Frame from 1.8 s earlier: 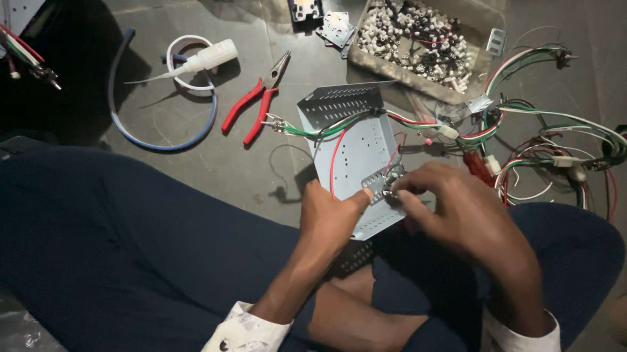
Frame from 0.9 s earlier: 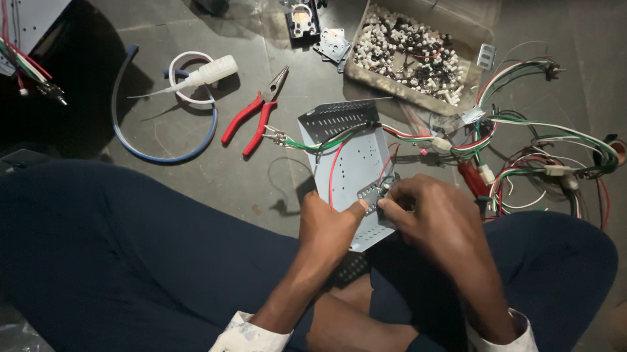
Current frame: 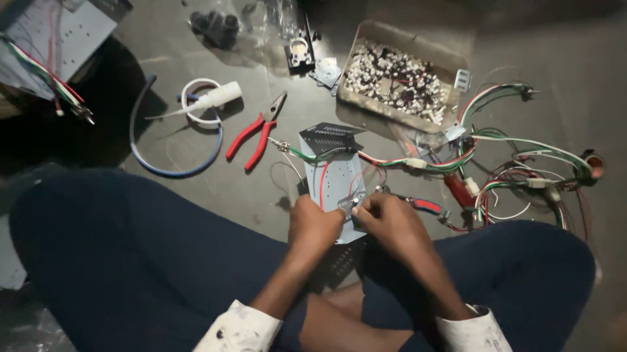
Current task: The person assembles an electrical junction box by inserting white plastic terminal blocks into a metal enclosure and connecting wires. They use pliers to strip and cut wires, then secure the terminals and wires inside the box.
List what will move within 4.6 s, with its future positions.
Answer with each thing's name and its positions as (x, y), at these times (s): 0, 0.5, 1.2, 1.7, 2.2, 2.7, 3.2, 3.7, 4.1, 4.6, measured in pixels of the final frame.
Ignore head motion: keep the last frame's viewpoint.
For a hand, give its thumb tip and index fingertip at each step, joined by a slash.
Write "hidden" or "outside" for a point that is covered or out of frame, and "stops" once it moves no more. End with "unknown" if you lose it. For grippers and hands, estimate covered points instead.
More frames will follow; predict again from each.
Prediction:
grey metal enclosure with attached wires: (335, 182) (348, 188) (339, 178) (344, 177) (350, 179) (351, 178) stops
small perforated metal plate: (350, 204) (358, 209) (354, 206) (355, 205) (362, 207) stops
small green circuit board with thin red leads: (356, 200) (366, 202) (364, 201) (364, 198) (371, 201) (371, 201) (371, 201) (372, 201) hidden hidden
left hand: (344, 209)/(326, 208) (352, 185)/(364, 195) (345, 213)/(343, 203) (346, 210)/(345, 202) (349, 211)/(346, 199) (353, 209)/(353, 196) stops
right hand: (356, 212)/(366, 218) (366, 212)/(371, 215) (368, 212)/(374, 213) (366, 210)/(374, 212) (374, 217)/(379, 214) (372, 216)/(383, 211) (383, 203)/(387, 201) (379, 210)/(383, 208) (370, 215)/(370, 200) (378, 202)/(378, 192)

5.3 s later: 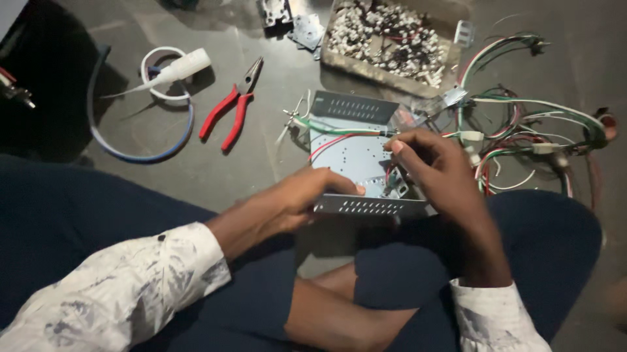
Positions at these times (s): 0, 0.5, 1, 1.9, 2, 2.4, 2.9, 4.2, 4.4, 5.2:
grey metal enclosure with attached wires: (357, 158) (363, 165) (353, 153) (346, 125) (349, 125) (327, 112) (327, 111) (337, 112) (339, 112) (334, 100)
small perforated metal plate: (379, 189) (387, 194) (363, 190) hidden hidden hidden (340, 153) (351, 150) (355, 152) (352, 139)
small green circuit board with thin red leads: (391, 182) (396, 186) (368, 184) hidden hidden hidden (351, 148) (364, 143) (366, 147) (364, 133)
left hand: (360, 190)/(364, 187) (368, 199)/(375, 185) (342, 193)/(342, 183) (305, 159)/(308, 145) (302, 158)/(306, 143) (299, 152)/(294, 128) (324, 151)/(326, 140) (332, 151)/(332, 137) (334, 152)/(337, 136) (332, 140)/(336, 127)
right hand: (398, 145)/(389, 149) (433, 118)/(421, 125) (401, 131)/(404, 119) (384, 177)/(389, 130) (385, 178)/(384, 146) (385, 137)/(394, 116) (370, 158)/(362, 160) (360, 156)/(348, 155) (357, 164)/(343, 155) (391, 150)/(357, 140)

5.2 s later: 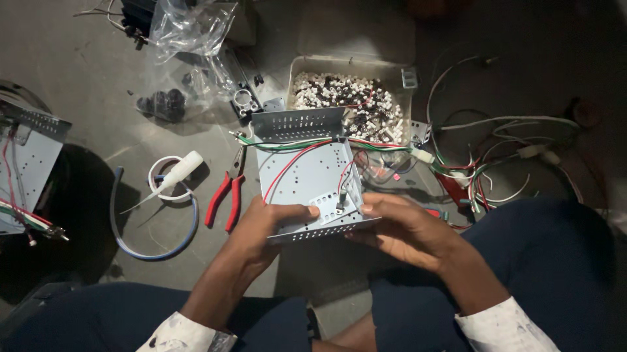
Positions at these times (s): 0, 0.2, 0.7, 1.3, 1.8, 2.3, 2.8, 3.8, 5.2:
grey metal enclosure with attached wires: (308, 176) (305, 173) (307, 180) (304, 182) (314, 193) (316, 189) (312, 185) (314, 176) (308, 185)
small perforated metal plate: (332, 205) (329, 203) (330, 210) (330, 213) (336, 227) (335, 223) (334, 221) (338, 211) (335, 217)
small green circuit board with thin red leads: (342, 198) (340, 195) (341, 202) (338, 196) (343, 213) (343, 208) (343, 204) (345, 189) (340, 190)
left hand: (313, 213)/(317, 197) (308, 211)/(313, 197) (310, 216)/(313, 197) (308, 221)/(313, 202) (314, 232)/(320, 215) (318, 229)/(323, 208) (315, 225)/(320, 207) (318, 218)/(319, 196) (316, 221)/(307, 202)
right hand: (369, 208)/(340, 203) (371, 211)/(338, 202) (347, 224)/(333, 207) (380, 212)/(369, 213) (390, 105)/(375, 83) (377, 113)/(373, 100) (374, 97)/(373, 87) (358, 228)/(348, 218) (372, 206)/(355, 208)

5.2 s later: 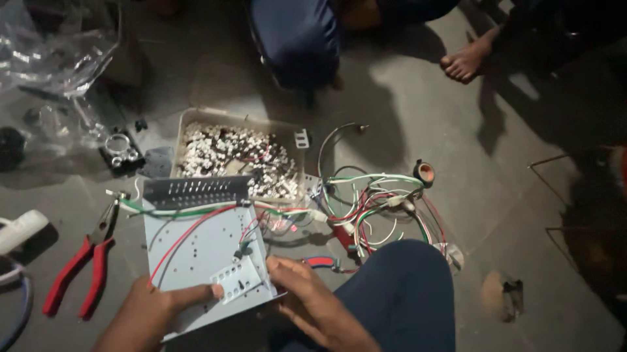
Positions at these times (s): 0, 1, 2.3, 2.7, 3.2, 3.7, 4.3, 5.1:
grey metal enclosure with attached wires: (206, 249) (216, 244) (227, 248) (230, 252) stops
small perforated metal plate: (237, 281) (249, 275) (258, 281) (259, 283) (262, 282) (264, 283) (260, 282) (258, 281)
small green circuit board with thin red leads: (242, 250) (250, 247) (260, 252) (261, 256) (264, 255) (265, 258) (271, 275) (264, 278)
left hand: (215, 290)/(204, 267) (229, 289)/(230, 270) (240, 291)/(240, 272) (246, 294)/(245, 274) (246, 299)/(245, 282) (247, 297)/(245, 279) (245, 296)/(245, 279) (242, 294)/(241, 285)
right hand: (276, 268)/(258, 271) (274, 265)/(256, 261) (277, 278)/(291, 283) (279, 279)/(293, 285) (281, 281)/(296, 287) (269, 265)/(279, 247) (274, 283)/(275, 265) (273, 283)/(275, 272)

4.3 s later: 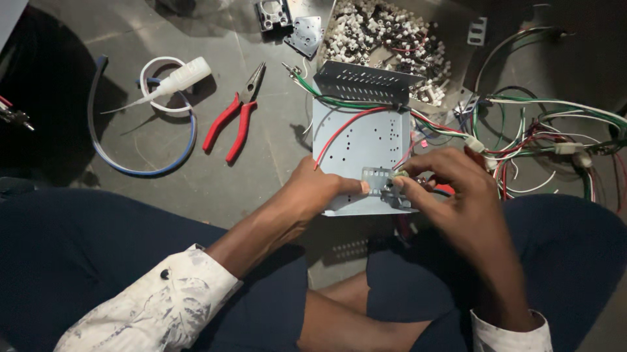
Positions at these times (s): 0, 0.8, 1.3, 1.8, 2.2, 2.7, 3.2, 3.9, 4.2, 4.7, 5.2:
grey metal enclosure with attached wires: (361, 142) (360, 144) (358, 151) (359, 157) (361, 161) (361, 161) (361, 162) (362, 154) stops
small perforated metal plate: (380, 183) (377, 182) (380, 190) (379, 189) (380, 188) (380, 188) (380, 189) (380, 188) (377, 193) stops
small green circuit board with thin red leads: (399, 178) (386, 179) (387, 185) (385, 185) (387, 184) (387, 184) (387, 185) (387, 184) (384, 187) stops
left hand: (363, 190)/(363, 176) (359, 188)/(357, 180) (361, 196)/(361, 179) (359, 192)/(362, 176) (365, 191)/(361, 169) (365, 189)/(362, 168) (364, 191)/(364, 174) (362, 192)/(363, 178) (359, 194)/(361, 178) (357, 195)/(345, 184) (351, 193)/(345, 182)
right hand: (400, 187)/(406, 169) (395, 187)/(399, 178) (443, 116)/(442, 101) (433, 77)/(405, 57) (428, 67)/(405, 36) (405, 51)/(405, 37) (410, 51)/(408, 37) (438, 29)/(451, 24) (427, 165)/(434, 154) (385, 207)/(386, 195) (381, 205)/(383, 193)

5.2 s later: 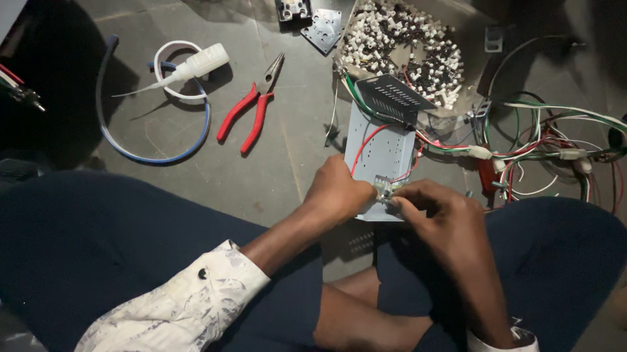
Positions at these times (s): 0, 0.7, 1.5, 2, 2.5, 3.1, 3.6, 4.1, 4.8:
right hand: (398, 204)/(400, 192) (392, 203)/(399, 196) (393, 207)/(396, 198) (393, 204)/(395, 198) (393, 205)/(396, 197) (389, 203)/(395, 197) (401, 196)/(405, 185) (469, 107)/(455, 87) (446, 109)/(446, 88)

